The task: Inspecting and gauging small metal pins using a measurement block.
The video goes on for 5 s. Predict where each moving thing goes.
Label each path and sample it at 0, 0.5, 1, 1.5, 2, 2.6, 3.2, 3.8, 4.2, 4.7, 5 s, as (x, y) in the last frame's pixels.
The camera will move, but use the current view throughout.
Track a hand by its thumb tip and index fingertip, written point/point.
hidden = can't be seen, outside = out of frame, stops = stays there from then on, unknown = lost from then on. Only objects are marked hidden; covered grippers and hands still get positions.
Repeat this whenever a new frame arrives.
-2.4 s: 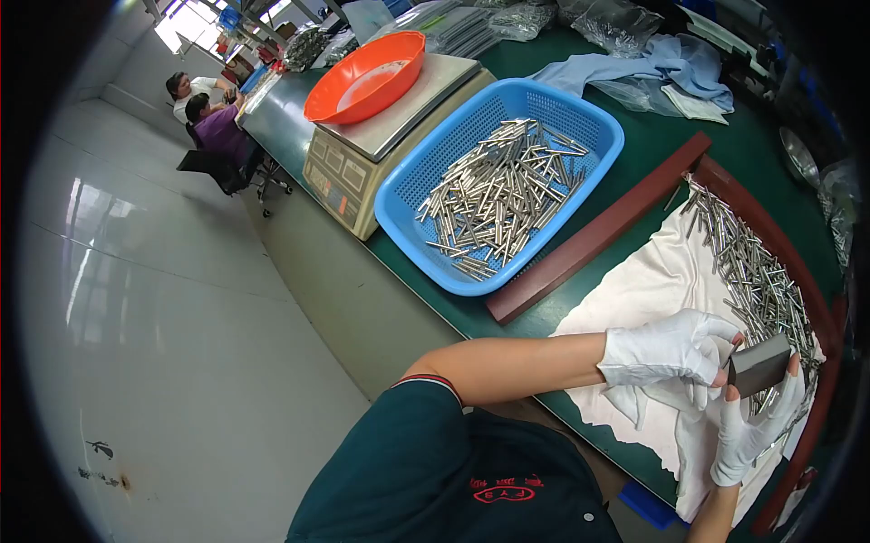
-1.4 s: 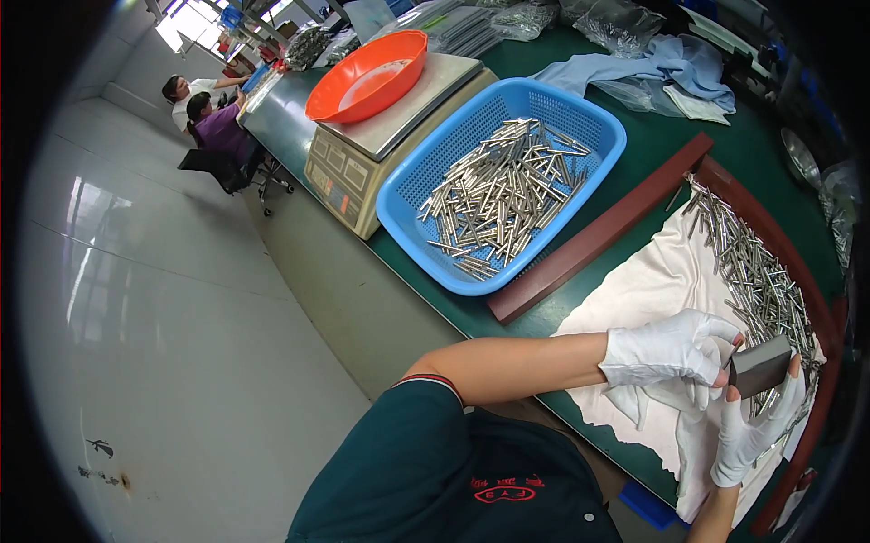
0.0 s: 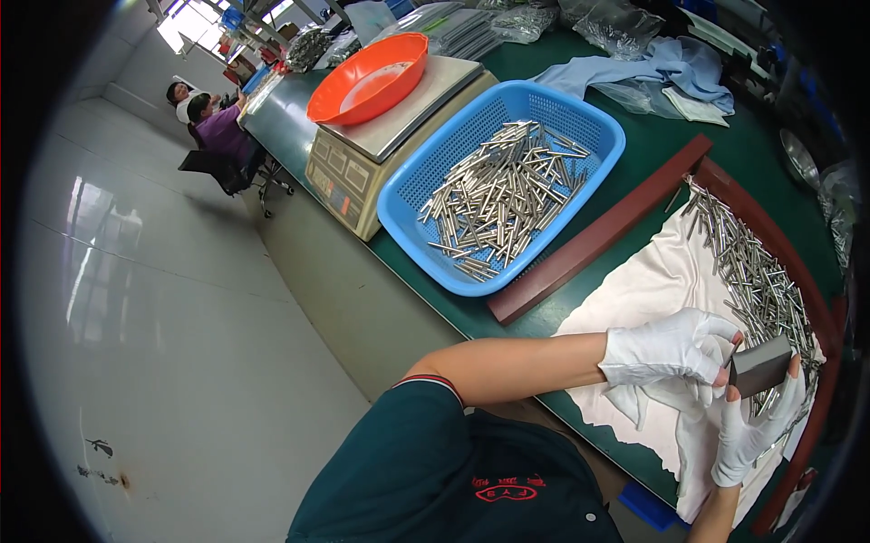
small metal pin: (729, 360) (730, 359) (722, 377) (722, 380) (728, 358) (721, 346) (713, 351) (715, 346) (716, 342) (714, 333) (680, 282)
left hand: (721, 382)/(735, 340) (719, 391)/(733, 346) (707, 405)/(731, 354) (709, 407)/(734, 353) (711, 393)/(731, 333) (710, 378)/(725, 326) (703, 382)/(716, 329) (701, 398)/(716, 344) (702, 374)/(722, 317) (697, 358)/(714, 302) (669, 275)/(672, 263)
right hand: (734, 390)/(793, 361) (733, 391)/(794, 364) (723, 394)/(790, 362) (723, 397)/(789, 366) (749, 386)/(809, 359) (738, 384)/(804, 347) (722, 390)/(793, 349) (710, 391)/(780, 351) (730, 387)/(798, 345) (735, 382)/(804, 347) (747, 380)/(812, 350)

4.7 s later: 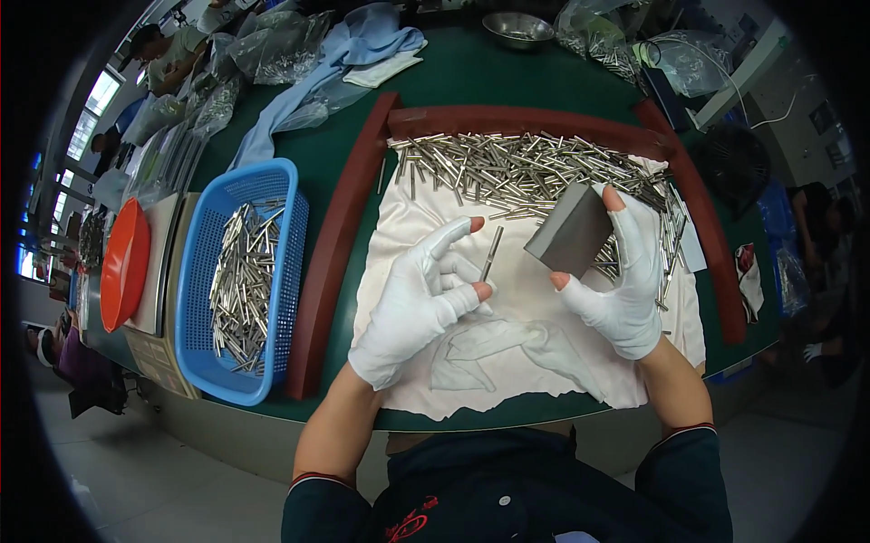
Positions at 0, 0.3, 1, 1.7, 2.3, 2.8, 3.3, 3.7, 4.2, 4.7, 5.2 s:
dark gray rectangular block: (570, 231) (585, 221) (590, 218) (589, 220) (589, 221) (587, 222) (570, 225) (537, 254) (529, 246) (542, 245) (536, 245)
small metal pin: (491, 255) (425, 240) (406, 213) (403, 203) (390, 202) (388, 204) (476, 241) (482, 242) (490, 244) stops
left hand: (486, 292)/(474, 227) (407, 245)/(405, 231) (374, 212)/(374, 211) (378, 235)/(376, 222) (390, 231)/(381, 221) (395, 231)/(382, 221) (472, 270)/(462, 250) (505, 293)/(504, 281) (497, 286)/(502, 273) stops
right hand: (556, 273)/(601, 185) (569, 261)/(616, 178) (574, 261)/(623, 177) (578, 259)/(621, 181) (577, 260)/(620, 181) (576, 260)/(618, 181) (558, 268)/(600, 184) (529, 296)/(562, 217) (527, 285)/(551, 218) (533, 284)/(563, 215) (531, 281)/(575, 209)

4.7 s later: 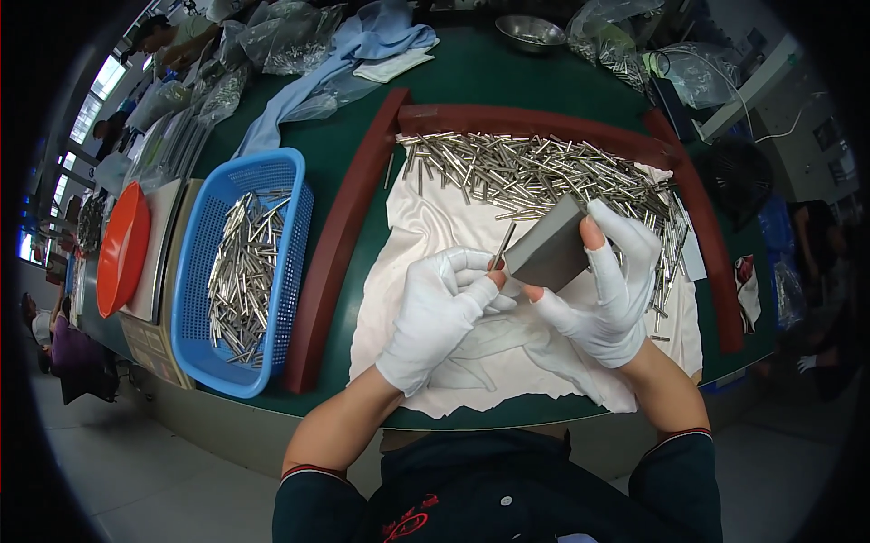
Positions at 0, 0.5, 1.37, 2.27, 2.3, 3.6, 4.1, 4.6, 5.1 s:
dark gray rectangular block: (548, 246) (542, 245) hidden (536, 248) (537, 251) (585, 225) (590, 228) (635, 193) (663, 178)
small metal pin: (503, 246) (498, 242) (489, 235) (493, 271) (493, 268) (473, 222) (285, 206) hidden hidden
left hand: (497, 276)/(501, 266) (500, 279)/(503, 271) (482, 263)/(485, 256) (494, 281)/(501, 272) (493, 278)/(498, 271) (452, 246)/(480, 249) (292, 209)/(316, 192) (411, 202)/(421, 203) (510, 227)/(514, 218)

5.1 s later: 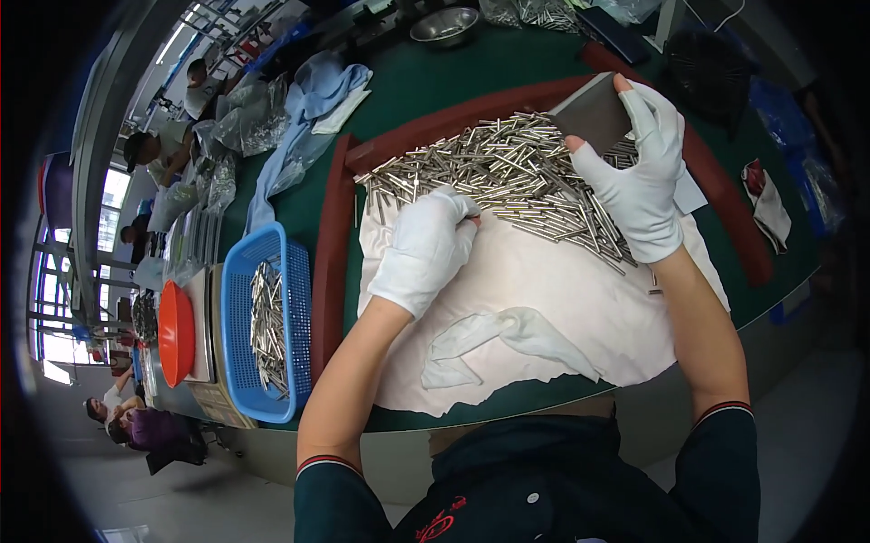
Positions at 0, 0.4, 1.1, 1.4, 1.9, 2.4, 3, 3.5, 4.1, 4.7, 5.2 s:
dark gray rectangular block: (593, 114) (604, 106) (581, 127) (523, 180) (487, 235) (473, 260) (463, 260) (461, 258) (463, 258) (452, 266) (450, 264)
small metal pin: hidden hidden (435, 212) (447, 249) (464, 267) (438, 295) (416, 304) (421, 301) (418, 301) hidden hidden
left hand: (465, 225)/(469, 215) (496, 164)/(501, 162) (440, 230)/(443, 217) (444, 278)/(453, 252) (456, 300)/(457, 243) (435, 310)/(439, 254) (397, 296)/(401, 280) (426, 315)/(413, 303) (410, 309)/(399, 290) (438, 325)/(424, 306) (423, 325)/(410, 308)
right hand: (570, 143)/(608, 80) (581, 131)/(627, 74) (560, 161)/(599, 89) (525, 220)/(536, 132) (502, 277)/(480, 192) (473, 299)/(467, 212) (461, 301)/(461, 213) (454, 302)/(460, 213) (455, 303)/(460, 215) (443, 310)/(456, 220) (445, 308)/(454, 222)

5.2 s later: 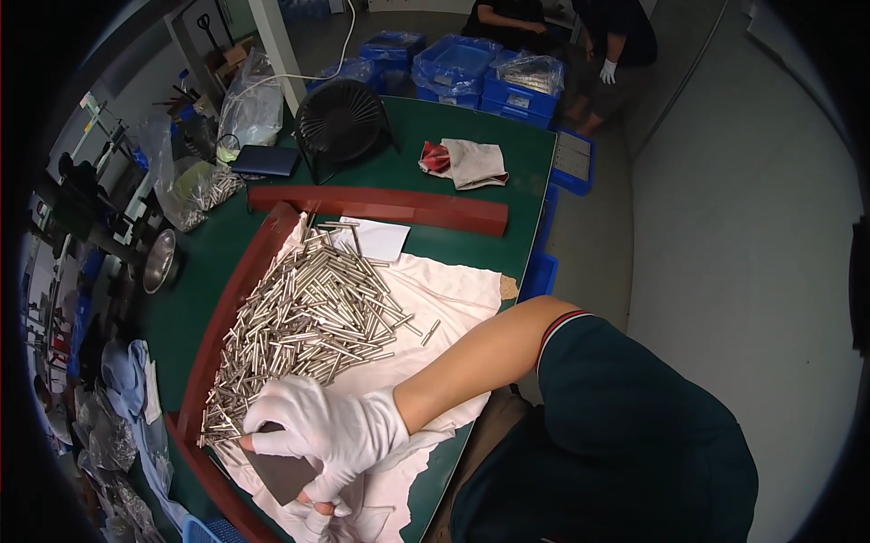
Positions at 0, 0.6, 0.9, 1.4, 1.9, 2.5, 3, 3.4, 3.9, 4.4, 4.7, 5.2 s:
dark gray rectangular block: (280, 466) (284, 455) (284, 457) (270, 419) (279, 443) (280, 447) (280, 443) (281, 437) (279, 454) (286, 469) stops
small metal pin: hidden (295, 499) (301, 487) (312, 466) (309, 474) (307, 473) (295, 469) (298, 461) hidden hidden hidden hidden
left hand: (314, 510)/(297, 506) (294, 500)/(274, 489) (318, 502)/(302, 495) (324, 492)/(303, 442) (314, 498)/(292, 442) (324, 493)/(297, 445) (314, 494)/(286, 445) (318, 486)/(286, 442) (326, 483)/(299, 437) (323, 496)/(295, 456) (317, 498)/(283, 460) (311, 508)/(287, 481)
right hand: (310, 491)/(253, 440) (306, 476)/(249, 434) (310, 490)/(249, 434) (307, 455)/(245, 396) (320, 465)/(249, 422) (319, 476)/(252, 425) (320, 462)/(248, 419) (320, 455)/(248, 417) (323, 470)/(247, 442) (315, 488)/(254, 449) (321, 498)/(257, 452) (322, 496)/(257, 454)

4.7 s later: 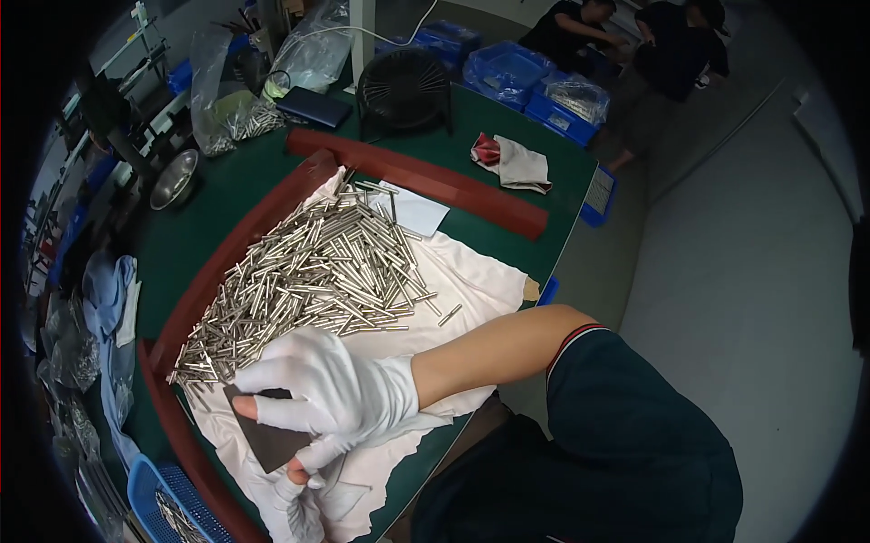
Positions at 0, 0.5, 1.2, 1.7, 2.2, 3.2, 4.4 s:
left hand: (296, 466)/(261, 418) (284, 476)/(263, 442) unknown
right hand: (302, 467)/(246, 404) (303, 465)/(244, 406) (302, 465)/(243, 402) (304, 465)/(243, 401) (302, 460)/(244, 399) (304, 457)/(247, 395) (311, 447)/(244, 388)

